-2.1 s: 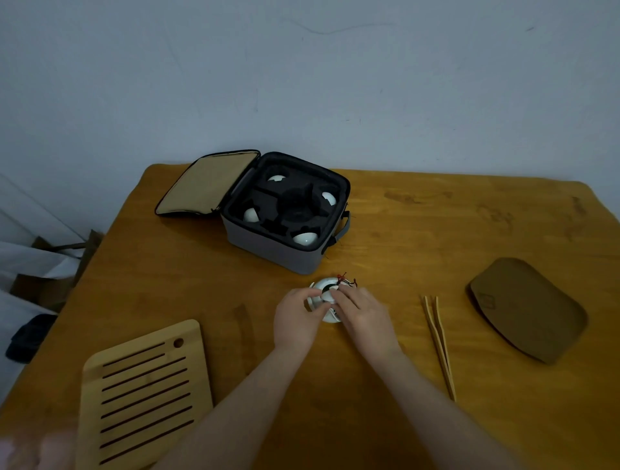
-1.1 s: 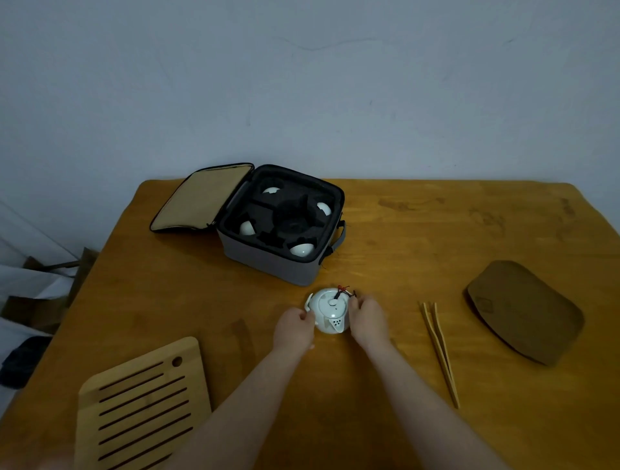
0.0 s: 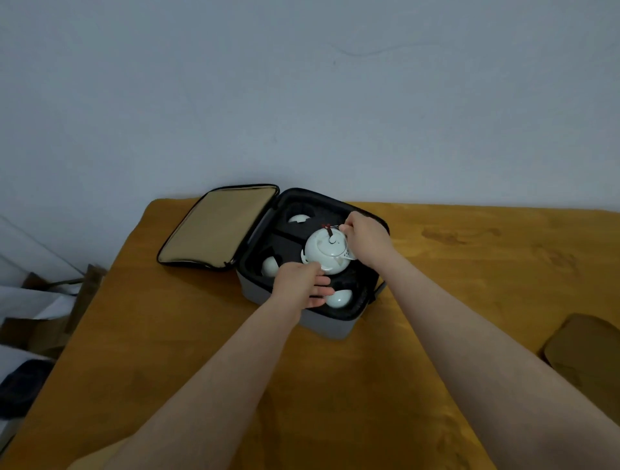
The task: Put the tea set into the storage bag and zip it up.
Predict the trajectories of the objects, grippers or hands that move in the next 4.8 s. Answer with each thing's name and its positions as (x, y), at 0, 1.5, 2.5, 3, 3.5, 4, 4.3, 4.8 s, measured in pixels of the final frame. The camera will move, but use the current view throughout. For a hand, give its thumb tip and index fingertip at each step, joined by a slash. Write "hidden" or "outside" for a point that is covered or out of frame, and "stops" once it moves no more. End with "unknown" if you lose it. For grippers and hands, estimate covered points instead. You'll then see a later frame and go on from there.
slotted bamboo tea tray: (100, 458) (100, 458) (100, 458) outside outside (198, 445) (271, 358) (316, 257)
left hand: (318, 268)/(325, 273) (332, 292)/(326, 251) outside/(101, 447) outside outside outside (239, 427)/(203, 357) (317, 301)/(300, 268)
right hand: (342, 223)/(348, 228) (353, 272)/(346, 251) outside/(206, 430) outside/(206, 453) outside/(216, 432) (276, 406)/(274, 378) (342, 328)/(338, 304) (356, 219)/(347, 210)

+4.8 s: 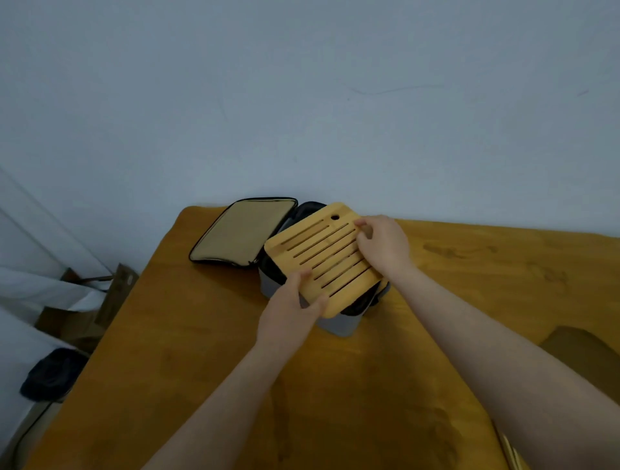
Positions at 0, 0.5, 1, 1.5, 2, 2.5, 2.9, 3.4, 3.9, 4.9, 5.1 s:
slotted bamboo tea tray: (326, 259) (321, 258) (324, 258) (341, 305) stops
bamboo tea tongs: (510, 450) (510, 450) (510, 450) (510, 450) (510, 450) (510, 450) (525, 452) (539, 454) (451, 321) (380, 288) (388, 295)
gray storage bag with printed beige lid: (322, 271) (322, 271) (322, 271) (327, 272) (337, 305) (347, 318) (342, 312) stops
left hand: (326, 293)/(313, 266) (328, 289)/(328, 268) (319, 286)/(316, 271) (307, 293)/(292, 294) (296, 321)/(292, 322) (315, 340)/(282, 305) (387, 379)/(368, 330) (400, 438)/(398, 379) (365, 360)/(357, 317) (361, 369)/(353, 331) (362, 387)/(353, 344)
right hand: (362, 229)/(355, 221) (335, 232)/(337, 223) (368, 233)/(375, 221) (402, 253)/(391, 247) (426, 306)/(410, 290) (431, 330)/(432, 306) (467, 382)/(467, 349) (515, 457)/(518, 457) (446, 336)/(450, 340) (409, 337)/(397, 318) (441, 365)/(429, 343)

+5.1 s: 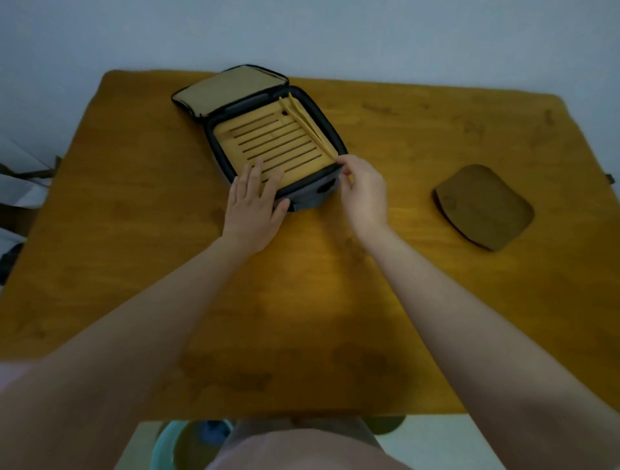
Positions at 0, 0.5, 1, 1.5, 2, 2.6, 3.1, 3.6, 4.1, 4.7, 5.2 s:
brown tea cloth: (483, 206) (483, 206) (483, 206) (483, 206) (478, 207) (469, 212) (425, 207) (347, 175) (273, 146) stops
left hand: (285, 198)/(279, 170) (309, 253)/(309, 212) (378, 283)/(365, 237) (435, 286)/(432, 238) (481, 240)/(462, 219) (483, 230)/(454, 214) (430, 236)/(398, 211) (334, 201)/(298, 175) (256, 163)/(226, 139) (212, 128)/(191, 121) (202, 98)/(198, 100)
right hand: (347, 173)/(339, 157) (356, 234)/(349, 212) (425, 271)/(420, 234) (472, 271)/(468, 237) (513, 235)/(507, 212) (518, 206)/(510, 199) (477, 215)/(475, 198) (404, 190)/(404, 170) (317, 151)/(312, 133) (246, 151)/(249, 128) (247, 152)/(250, 126)

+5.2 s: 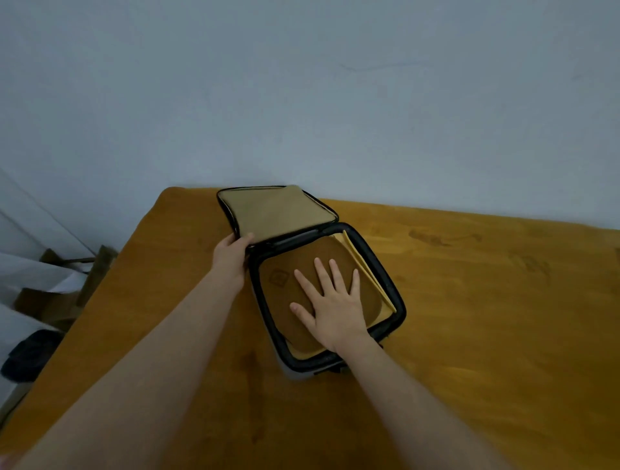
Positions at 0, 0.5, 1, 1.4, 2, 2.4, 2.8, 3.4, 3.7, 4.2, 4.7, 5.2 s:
brown tea cloth: (318, 291) (319, 290) (318, 319) hidden hidden hidden hidden hidden hidden hidden hidden hidden
left hand: (253, 235)/(247, 232) (248, 227)/(244, 225) (255, 271)/(262, 260) (256, 299)/(269, 276) (234, 258)/(250, 243) (246, 253)/(260, 252) (239, 257)/(246, 254) (229, 282)/(232, 283) (233, 274)/(232, 280) (226, 278)/(231, 280) (242, 328)/(250, 328) (255, 351)/(264, 347)
right hand: (293, 300)/(299, 267) (293, 300)/(299, 267) (379, 290)/(371, 276) (417, 296)/(414, 282) (298, 310)/(304, 274) (297, 310)/(304, 274) (297, 310)/(304, 274) (299, 310)/(305, 274) (301, 309)/(305, 277) (280, 362)/(289, 321) (278, 368)/(299, 315) (330, 360)/(319, 321)

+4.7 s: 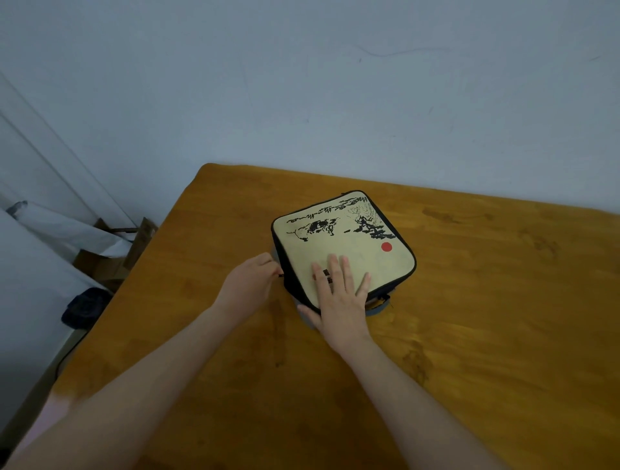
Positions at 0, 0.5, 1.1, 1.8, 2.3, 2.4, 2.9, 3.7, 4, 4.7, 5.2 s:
left hand: (271, 273)/(277, 274) (282, 290)/(288, 289) (312, 321)/(316, 317) (316, 291)/(297, 290) (302, 287)/(296, 288) (298, 283)/(292, 284) (380, 253)/(374, 227) (382, 261)/(372, 231) (381, 262)/(372, 233) (383, 261)/(373, 233) (362, 273)/(358, 248)
right hand: (299, 307)/(318, 267) (343, 303)/(336, 271) (338, 312)/(329, 289) (325, 313)/(323, 328) (375, 350)/(376, 335) (391, 348)/(390, 325) (417, 331)/(422, 319) (407, 230)/(412, 235) (400, 203)/(396, 201) (384, 211)/(385, 209) (389, 256)/(399, 252)

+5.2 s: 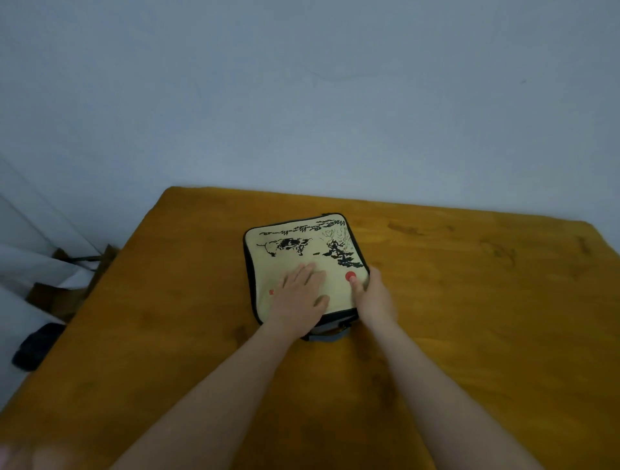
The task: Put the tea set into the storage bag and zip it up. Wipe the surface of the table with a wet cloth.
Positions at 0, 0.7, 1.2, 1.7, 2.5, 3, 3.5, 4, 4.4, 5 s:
gray storage bag with printed beige lid: (306, 275) (311, 275) (279, 234) (195, 210) (188, 194) (190, 196) (190, 196) (190, 196) (190, 196) hidden
left hand: (326, 292)/(322, 267) (275, 312)/(264, 313) (229, 241)/(221, 241) (148, 213)/(139, 215) (139, 207)/(123, 198) (186, 276)/(178, 248) (181, 352)/(162, 324) outside outside outside
right hand: (353, 273)/(363, 268) (360, 276)/(364, 282) (326, 235)/(322, 235) (221, 227)/(233, 207) (209, 213)/(222, 196) (196, 274)/(212, 236) (223, 336)/(244, 291) outside/(191, 416) outside outside

